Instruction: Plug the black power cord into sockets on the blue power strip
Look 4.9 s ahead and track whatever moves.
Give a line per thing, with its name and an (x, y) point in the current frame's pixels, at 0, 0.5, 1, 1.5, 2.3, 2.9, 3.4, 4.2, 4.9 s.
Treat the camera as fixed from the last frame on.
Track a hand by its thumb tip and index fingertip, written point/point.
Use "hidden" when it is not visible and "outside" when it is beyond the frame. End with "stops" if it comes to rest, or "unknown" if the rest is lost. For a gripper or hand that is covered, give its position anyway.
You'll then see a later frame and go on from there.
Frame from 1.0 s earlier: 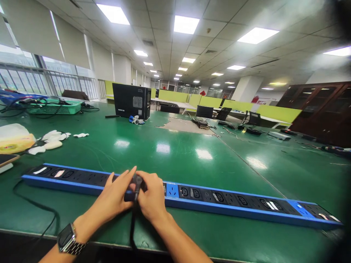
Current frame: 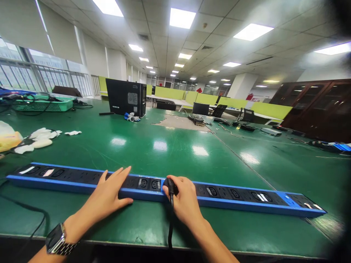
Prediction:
black power cord with plug: (172, 201) (169, 201) (169, 205) (205, 206) (212, 208) (210, 206) (174, 201) (168, 205) (118, 189)
left hand: (130, 195)/(132, 167) (160, 194)/(168, 177) (162, 190)/(173, 182) (198, 191)/(205, 183) (203, 202)/(205, 186) (133, 176)/(134, 172) (134, 176)/(133, 175) (154, 190)/(156, 175) (132, 172)/(126, 163)
right hand: (165, 187)/(166, 179) (176, 212)/(189, 189) (216, 235)/(215, 225) (217, 236)/(215, 226) (216, 235)/(215, 226) (198, 193)/(198, 182) (163, 184)/(166, 176) (198, 218)/(204, 231) (196, 221)/(204, 241)

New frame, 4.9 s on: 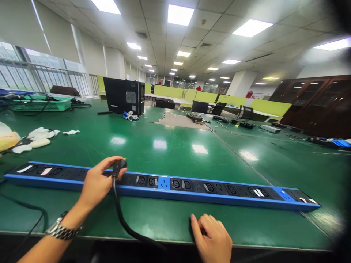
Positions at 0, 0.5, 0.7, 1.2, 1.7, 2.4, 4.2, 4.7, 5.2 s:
black power cord with plug: (115, 186) (121, 194) (121, 195) (123, 194) (218, 199) (217, 197) (208, 202) (208, 201) (208, 183)
left hand: (129, 169)/(123, 161) (132, 184)/(132, 172) (129, 191)/(127, 163) (123, 186)/(127, 167) (128, 189)/(128, 165) (154, 197)/(156, 172) (199, 199)/(207, 182) (200, 190)/(206, 185) (201, 167)/(209, 155)
right hand: (193, 216)/(200, 235) (184, 212)/(193, 231) (158, 202)/(161, 208) (126, 179)/(129, 169) (204, 186)/(205, 179) (202, 183)/(202, 177) unknown

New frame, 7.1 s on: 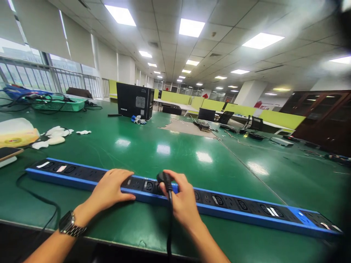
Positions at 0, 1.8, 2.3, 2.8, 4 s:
black power cord with plug: (170, 197) (163, 203) (173, 206) (173, 206) (221, 215)
left hand: (133, 196)/(134, 175) (163, 188)/(170, 180) (167, 190)/(174, 182) (168, 197)/(176, 186) (170, 205)/(175, 174)

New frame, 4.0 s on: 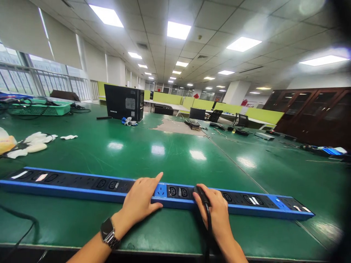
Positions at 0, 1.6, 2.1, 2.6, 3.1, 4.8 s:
black power cord with plug: (207, 208) (171, 195) (161, 205) (161, 205) (169, 200) (153, 203)
left hand: (159, 205)/(163, 173) (176, 180)/(175, 171) (162, 193)/(167, 186) (147, 203)/(148, 180) (119, 200)/(121, 176) (155, 190)/(161, 182)

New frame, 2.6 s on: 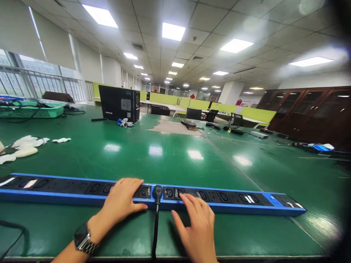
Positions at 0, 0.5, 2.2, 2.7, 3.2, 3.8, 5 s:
black power cord with plug: (157, 208) (165, 203) (149, 207) (157, 209) (171, 205) (203, 210) (151, 204)
left hand: (143, 206)/(143, 182) (114, 204)/(117, 179) (151, 193)/(157, 184) (147, 200)/(152, 177) (130, 203)/(133, 179) (131, 201)/(133, 178) (158, 188)/(159, 180)
right hand: (176, 212)/(180, 197) (162, 190)/(161, 179) unknown

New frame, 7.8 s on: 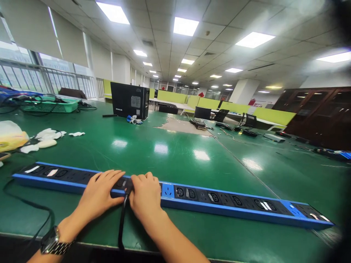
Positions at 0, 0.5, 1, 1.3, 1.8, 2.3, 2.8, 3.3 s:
black power cord with plug: (125, 202) (124, 201) (144, 197) (170, 206) (170, 206) (225, 212) (214, 214) (214, 215)
left hand: (122, 194)/(125, 174) (132, 192)/(135, 176) (150, 184)/(154, 174) (165, 193)/(173, 184) (161, 198)/(172, 174) (167, 201)/(171, 172) (172, 200)/(173, 175) (208, 207)/(213, 191)
right hand: (131, 189)/(131, 181) (188, 238)/(190, 226) (199, 239)/(195, 231) (198, 238)/(194, 231) (171, 196)/(173, 185) (209, 195)/(212, 189) (203, 197)/(206, 189) (217, 236)/(222, 223)

